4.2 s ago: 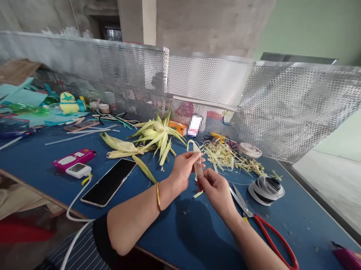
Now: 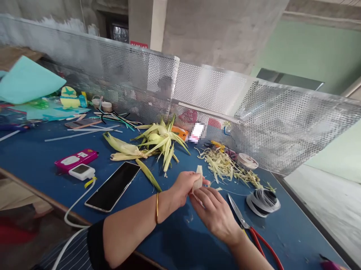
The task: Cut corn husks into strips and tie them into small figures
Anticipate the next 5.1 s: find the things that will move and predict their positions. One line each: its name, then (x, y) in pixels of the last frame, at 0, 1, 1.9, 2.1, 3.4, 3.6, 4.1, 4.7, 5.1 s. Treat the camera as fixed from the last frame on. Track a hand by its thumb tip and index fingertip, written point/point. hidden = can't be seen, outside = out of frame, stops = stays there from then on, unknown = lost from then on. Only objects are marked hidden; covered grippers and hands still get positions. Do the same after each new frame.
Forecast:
pale corn husk strip: (198, 178) (208, 175) (212, 174) (215, 175) (212, 178) (211, 174) (214, 173) (217, 174) (216, 175)
left hand: (202, 175)/(205, 179) (212, 182)/(213, 186) (212, 184)/(215, 185) (216, 189)/(214, 186) (217, 186)/(213, 186) (216, 186)/(212, 185) (214, 188)/(213, 186) (219, 190)/(215, 187) (215, 188)/(214, 186)
right hand: (200, 201)/(191, 197) (216, 193)/(209, 192) (215, 187)/(217, 190) (216, 187)/(218, 191) (218, 191)/(214, 191) (218, 188)/(216, 191) (216, 189)/(215, 191) (216, 187)/(221, 185) (216, 186)/(220, 185)

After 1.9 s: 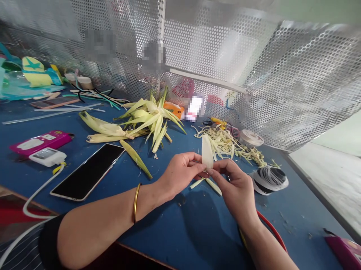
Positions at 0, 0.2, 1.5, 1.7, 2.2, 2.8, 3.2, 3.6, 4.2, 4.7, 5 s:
left hand: (207, 165)/(210, 166) (211, 171)/(209, 167) (211, 168)/(208, 167) (211, 168)/(207, 166) (208, 170)/(207, 167) (214, 171)/(210, 169) (210, 169)/(208, 168) (210, 168)/(207, 167) (212, 165)/(206, 168) (207, 166)/(206, 169) (211, 169)/(206, 171)
right hand: (210, 168)/(213, 171) (211, 168)/(213, 173) (213, 173)/(208, 173) (213, 170)/(211, 173) (211, 170)/(210, 173) (212, 168)/(217, 165) (211, 167)/(217, 166) (211, 169)/(213, 171) (214, 168)/(210, 171) (213, 168)/(214, 167) (212, 168)/(216, 166)

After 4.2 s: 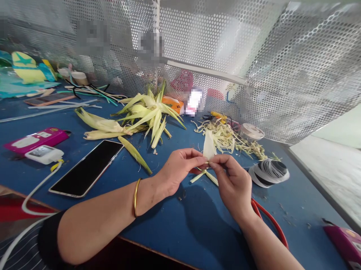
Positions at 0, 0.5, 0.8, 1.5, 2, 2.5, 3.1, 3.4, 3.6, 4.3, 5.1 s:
right hand: (214, 162)/(210, 165) (213, 162)/(214, 161) (212, 162)/(216, 160) (210, 164)/(209, 165) (210, 164)/(211, 167) (210, 162)/(212, 163) (211, 163)/(212, 165) (211, 163)/(209, 167) (212, 162)/(210, 167) (211, 163)/(214, 158) (210, 163)/(212, 167)

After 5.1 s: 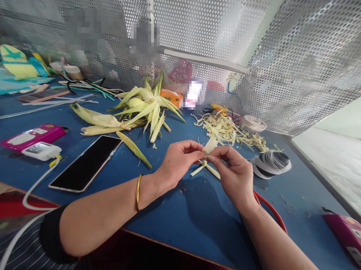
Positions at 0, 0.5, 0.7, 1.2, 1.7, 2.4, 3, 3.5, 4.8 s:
right hand: (210, 156)/(212, 159) (211, 154)/(217, 153) (211, 156)/(214, 153) (211, 154)/(212, 156) (211, 154)/(216, 152) (211, 155)/(210, 156) (212, 155)/(215, 152) (212, 155)/(213, 152) (212, 153)/(212, 158)

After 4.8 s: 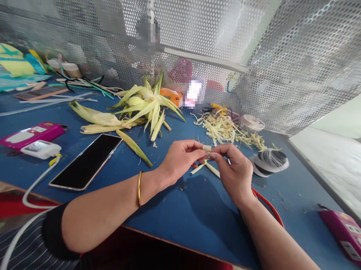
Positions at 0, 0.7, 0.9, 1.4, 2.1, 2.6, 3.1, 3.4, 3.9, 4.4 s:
pale corn husk strip: (207, 149) (207, 150) (207, 150) (207, 150) (206, 151) (208, 155) (207, 151) (206, 153) (206, 152) (204, 156)
left hand: (208, 152)/(209, 154) (210, 151)/(210, 154) (208, 153)/(207, 154) (207, 150)/(203, 151) (210, 150)/(204, 153) (208, 154)/(208, 155) (207, 150)/(206, 153) (206, 151)/(207, 154) (207, 154)/(206, 153) (201, 154)/(205, 156)
right hand: (212, 152)/(212, 156) (212, 150)/(212, 144) (208, 152)/(208, 153) (218, 147)/(220, 149) (208, 152)/(209, 156) (210, 151)/(213, 151) (210, 152)/(207, 151) (210, 152)/(208, 155) (209, 152)/(208, 150) (205, 156)/(202, 155)

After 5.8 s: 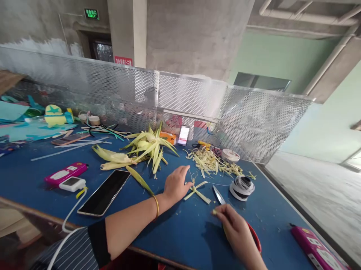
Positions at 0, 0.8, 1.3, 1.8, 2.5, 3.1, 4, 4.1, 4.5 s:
pale corn husk strip: (214, 212) (223, 188) (200, 179) (197, 182) (200, 184) (199, 182) (200, 182) (199, 182) (197, 180)
tied cross-shaped corn husk figure: (195, 190) (194, 167) (195, 170) (195, 172) (195, 177) (198, 181) stops
left hand: (192, 182)/(193, 171) (194, 172)/(196, 171) (195, 175)/(195, 175) (193, 167)/(195, 175) (197, 174)/(199, 182) (202, 181)/(204, 183) (204, 181)/(203, 182) (204, 180)/(203, 183) (201, 177)/(201, 180)
right hand: (217, 209)/(217, 216) (223, 189)/(221, 191) (200, 178)/(200, 183) (200, 181)/(200, 186) (202, 182)/(203, 187) (202, 181)/(201, 182) (202, 182)/(201, 184) (201, 181)/(201, 183) (207, 178)/(205, 177)

